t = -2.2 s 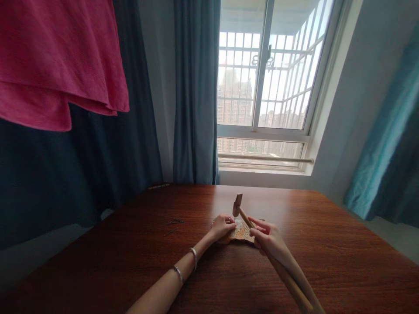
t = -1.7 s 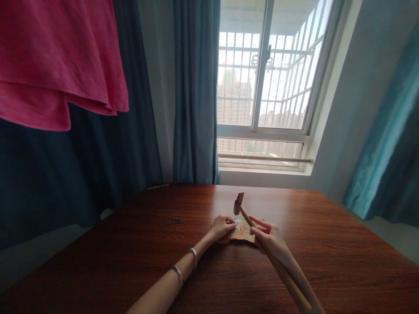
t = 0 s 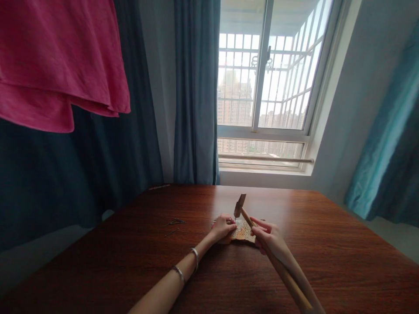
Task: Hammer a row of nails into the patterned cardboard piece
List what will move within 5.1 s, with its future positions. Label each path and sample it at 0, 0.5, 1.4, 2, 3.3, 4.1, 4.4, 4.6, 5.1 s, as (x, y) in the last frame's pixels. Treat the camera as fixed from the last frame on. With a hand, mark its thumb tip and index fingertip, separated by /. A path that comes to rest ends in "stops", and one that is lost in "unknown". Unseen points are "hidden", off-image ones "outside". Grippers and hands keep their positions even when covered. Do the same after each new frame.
right hand: (253, 227)/(250, 217) (252, 228)/(249, 218) (252, 229)/(249, 218) (252, 225)/(252, 214) (251, 225)/(251, 215) (252, 224)/(254, 214) (255, 224)/(257, 214) (257, 223)/(258, 212) (259, 223)/(261, 221)

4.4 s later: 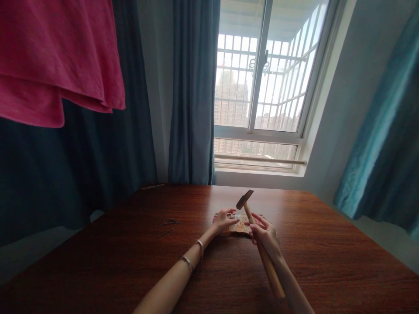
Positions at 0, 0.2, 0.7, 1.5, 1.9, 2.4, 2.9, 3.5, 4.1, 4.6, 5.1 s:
wooden-handled hammer: (258, 238) (258, 239) (256, 236) (253, 231) (258, 237) (253, 238) stops
right hand: (250, 223)/(252, 213) (252, 222)/(254, 212) (254, 222)/(257, 220) (251, 234)/(247, 238) (258, 251)/(256, 247) (256, 256)/(255, 237) (255, 254)/(253, 236) stops

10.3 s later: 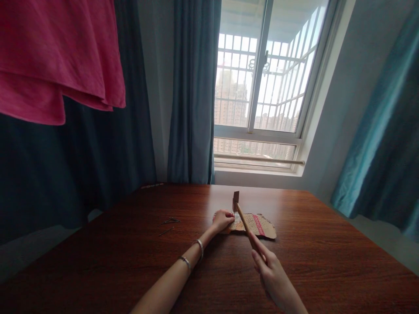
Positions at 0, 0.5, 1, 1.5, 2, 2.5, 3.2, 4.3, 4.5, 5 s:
wooden-handled hammer: (251, 237) (252, 236) (251, 237) (250, 236) (253, 236) (286, 242) (291, 245) (293, 248) stops
left hand: (235, 219)/(235, 220) (235, 219)/(235, 220) (236, 219)/(236, 220) (235, 218)/(235, 221) (234, 219)/(235, 220) (233, 220)/(234, 218) (235, 224)/(232, 213) (235, 224)/(231, 212) stops
right hand: (253, 249)/(252, 231) (254, 248)/(252, 230) (253, 248)/(252, 230) (253, 249)/(251, 232) (255, 251)/(257, 235) (281, 252)/(283, 254) (293, 259)/(292, 260) (267, 229)/(264, 222) (256, 220)/(252, 217) (252, 224)/(249, 222)

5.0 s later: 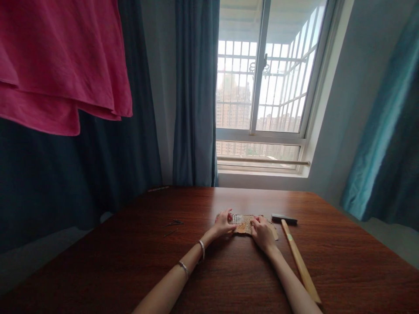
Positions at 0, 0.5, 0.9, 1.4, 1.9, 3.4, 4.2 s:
small dark nail: hidden hidden hidden hidden (220, 219) (242, 214) (238, 217)
left hand: (235, 227)/(233, 210) (182, 224)/(185, 225) (174, 231)/(180, 231) (177, 229)/(179, 232) (215, 227)/(218, 228) (234, 223)/(236, 208) (236, 220)/(238, 212)
right hand: (254, 226)/(251, 224) (256, 226)/(252, 221) (255, 226)/(252, 224) (256, 227)/(252, 226) (244, 225)/(243, 227) (242, 217)/(241, 218) (241, 218)/(238, 218)

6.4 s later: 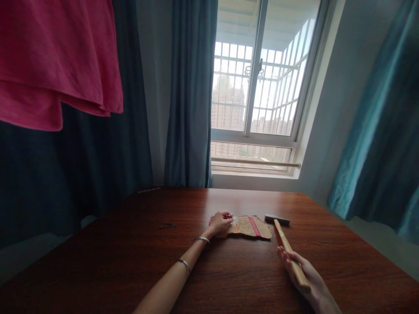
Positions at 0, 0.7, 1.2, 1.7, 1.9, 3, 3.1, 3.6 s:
wooden-handled hammer: (287, 246) (257, 236) (253, 237) (252, 236) (252, 236) (251, 240) (251, 237) (251, 240)
right hand: (286, 254)/(281, 250) (260, 245)/(257, 245) (255, 241)/(252, 239) (253, 241)/(250, 238) (252, 241)/(249, 239) (251, 243)/(248, 239) stops

